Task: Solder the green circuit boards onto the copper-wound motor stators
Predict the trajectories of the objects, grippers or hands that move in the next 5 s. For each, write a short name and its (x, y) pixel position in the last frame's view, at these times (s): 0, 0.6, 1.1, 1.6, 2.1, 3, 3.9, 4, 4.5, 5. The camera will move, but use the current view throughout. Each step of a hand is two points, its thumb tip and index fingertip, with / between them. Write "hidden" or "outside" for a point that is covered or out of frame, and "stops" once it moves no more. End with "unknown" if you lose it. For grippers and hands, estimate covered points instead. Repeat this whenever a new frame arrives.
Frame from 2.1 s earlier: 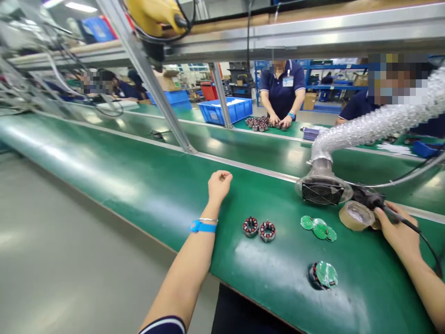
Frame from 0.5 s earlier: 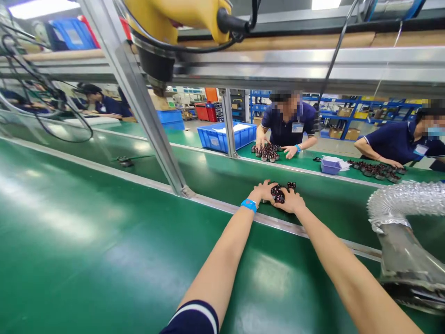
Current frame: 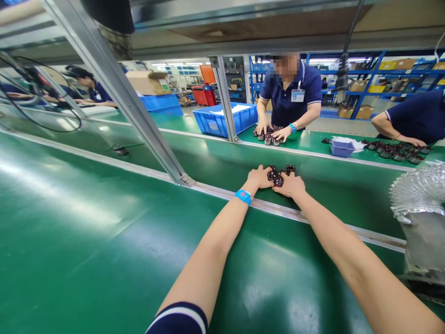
bunch of copper-wound stators: (279, 180) (275, 235) (323, 305) stops
bunch of copper-wound stators: (270, 173) (263, 173) (253, 265) (252, 273) (264, 299) stops
copper-wound stator: (290, 170) (290, 170) (271, 169) (278, 231) (305, 263) (304, 259) stops
bunch of copper-wound stators: hidden hidden hidden hidden hidden (271, 177) (262, 176) (261, 174) (258, 174) (249, 163)
bunch of copper-wound stators: hidden hidden hidden hidden hidden (294, 182) (272, 180) (271, 177) (275, 178) (272, 169)
left hand: (271, 179)/(268, 172) (270, 184)/(265, 169) (261, 309)/(268, 241) (267, 300)/(263, 224) (277, 265)/(282, 234) (272, 186)/(259, 165) (268, 187)/(262, 173) (267, 187)/(261, 172) (268, 180)/(256, 169) (258, 175)/(248, 161)
right hand: (281, 185)/(284, 179) (274, 254)/(275, 223) (272, 175)/(274, 169) (280, 238)/(281, 230) (309, 272)/(309, 259) (300, 179)/(300, 175) (270, 188)/(273, 174) (267, 189)/(271, 172) (274, 180)/(276, 176) (273, 180)/(266, 165)

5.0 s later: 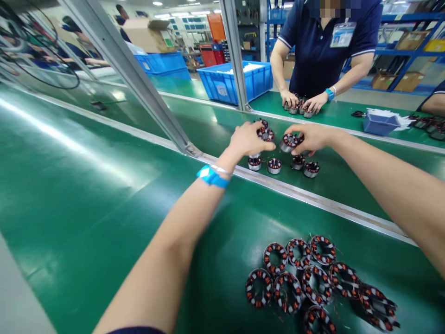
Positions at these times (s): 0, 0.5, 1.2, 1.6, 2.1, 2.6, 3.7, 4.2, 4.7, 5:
bunch of copper-wound stators: (264, 133) (245, 243) (245, 243) (245, 243) (245, 243) (245, 243) (245, 243) hidden hidden hidden
bunch of copper-wound stators: (292, 142) (309, 246) (309, 246) (309, 246) (309, 246) (309, 246) hidden hidden hidden hidden
pair of copper-wound stators: (264, 164) (264, 164) (259, 188) (278, 219) (281, 219) (281, 219) hidden hidden hidden hidden
pair of copper-wound stators: (305, 166) (305, 166) (284, 197) (316, 224) (316, 224) (316, 224) (316, 224) hidden hidden hidden
bunch of copper-wound stators: hidden (305, 103) (305, 103) (305, 103) (305, 103) (295, 156) (268, 180) (249, 201) stops
left hand: (274, 149)/(262, 131) (255, 216)/(264, 180) (268, 190)/(266, 179) (286, 219)/(289, 208) (277, 169)/(269, 150) (283, 174)/(280, 139) (264, 167)/(259, 150) (253, 144)/(253, 136) (242, 146)/(241, 142) (213, 182)/(215, 182)
right hand: (292, 156)/(284, 138) (291, 195)/(285, 172) (288, 209)/(274, 194) (321, 232)/(297, 207) (336, 165)/(337, 163) (306, 159)/(308, 154) (268, 188)/(261, 170) (270, 146)/(271, 140) (253, 176)/(250, 160) (250, 175)/(251, 169)

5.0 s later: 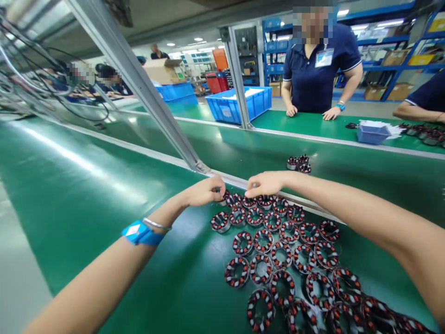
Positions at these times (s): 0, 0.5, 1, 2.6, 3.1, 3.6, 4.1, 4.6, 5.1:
small bunch of copper-wound stators: (299, 164) (287, 161) (264, 165) hidden hidden hidden hidden hidden hidden
left hand: (221, 195)/(223, 195) (286, 168)/(285, 159) (253, 178)/(255, 165) outside outside/(351, 305) outside outside unknown
right hand: (254, 187)/(255, 182) (286, 165)/(289, 161) (271, 175)/(270, 169) unknown

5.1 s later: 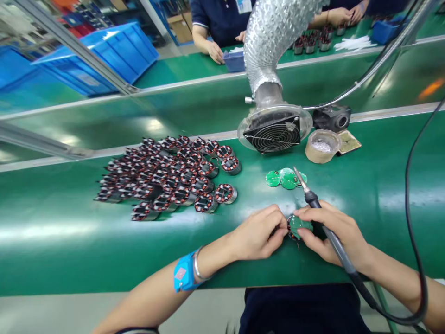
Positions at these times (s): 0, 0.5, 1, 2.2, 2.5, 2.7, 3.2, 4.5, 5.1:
soldering iron: (330, 232) (329, 230) (327, 222) (379, 237) (378, 236) (385, 234) (343, 234) (336, 231) (339, 230)
left hand: (284, 230)/(284, 235) (304, 240)/(303, 239) (303, 233)/(294, 235) (292, 225)/(290, 230) (292, 225)/(289, 230) (292, 226)/(289, 231) (296, 239)/(297, 220) (301, 241)/(295, 226) (307, 258)/(302, 220)
right hand: (303, 228)/(299, 219) (309, 225)/(302, 213) (307, 217)/(296, 207) (349, 235)/(334, 237) (350, 232)/(333, 236) (361, 232)/(342, 225) (311, 227)/(304, 232) (310, 235)/(295, 226) (307, 240)/(298, 209)

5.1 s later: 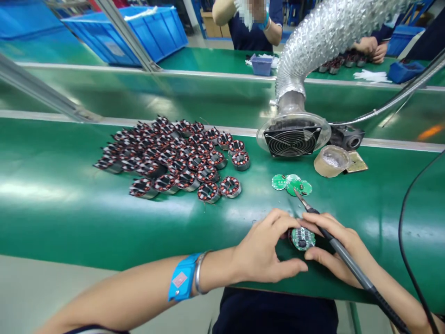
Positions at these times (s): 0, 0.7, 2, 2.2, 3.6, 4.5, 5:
soldering iron: (337, 246) (324, 263) (312, 262) (318, 263) (328, 258) (317, 227) (322, 224)
copper-wound stator: (230, 187) (230, 187) (230, 187) (230, 187) (230, 187) (294, 217) (300, 219)
copper-wound stator: (296, 238) (298, 243) (303, 246) (297, 242) (303, 243) (291, 257) (291, 257)
round green circuit board: (302, 238) (301, 241) (304, 245) (301, 240) (305, 241) (292, 259) (292, 259)
left hand: (304, 268)/(305, 229) (303, 255)/(311, 231) (308, 263)/(315, 231) (305, 269)/(307, 217) (289, 259)/(302, 236) (296, 227)/(298, 203) (279, 200)/(272, 195)
right hand: (306, 249)/(302, 216) (303, 251)/(308, 235) (297, 255)/(307, 231) (300, 253)/(308, 233) (299, 256)/(311, 235) (296, 232)/(302, 213) (304, 229)/(305, 214)

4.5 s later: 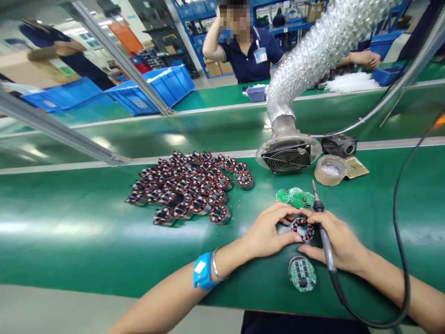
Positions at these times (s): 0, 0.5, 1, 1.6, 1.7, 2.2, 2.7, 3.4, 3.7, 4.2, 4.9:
soldering iron: (325, 238) (329, 234) (329, 236) (330, 236) (329, 236) (330, 237) (332, 243) (341, 242) (348, 240) (344, 250) (363, 293)
copper-wound stator: (302, 229) (308, 230) (307, 230) (309, 230) (309, 230) (310, 233) (308, 231) (310, 234) (314, 233) stops
round green circuit board: (283, 197) (283, 197) (283, 197) (283, 197) (283, 197) (283, 197) (304, 221) (313, 232) (315, 232) stops
left hand: (303, 239)/(302, 215) (283, 215)/(277, 209) (290, 228)/(277, 232) (292, 252)/(281, 242) (284, 250)/(275, 239) (280, 203)/(275, 205) (307, 227)/(301, 225) (297, 232)/(300, 230) (316, 241)/(309, 236) (307, 236)/(306, 237) (305, 236)/(306, 240)
right hand: (305, 245)/(307, 225) (313, 241)/(310, 225) (313, 241)/(309, 224) (315, 241)/(309, 223) (315, 241)/(309, 224) (318, 244)/(310, 228) (321, 234)/(311, 229) (325, 243)/(317, 226) (324, 241)/(320, 223) (328, 235)/(315, 228) (358, 289)/(336, 265)

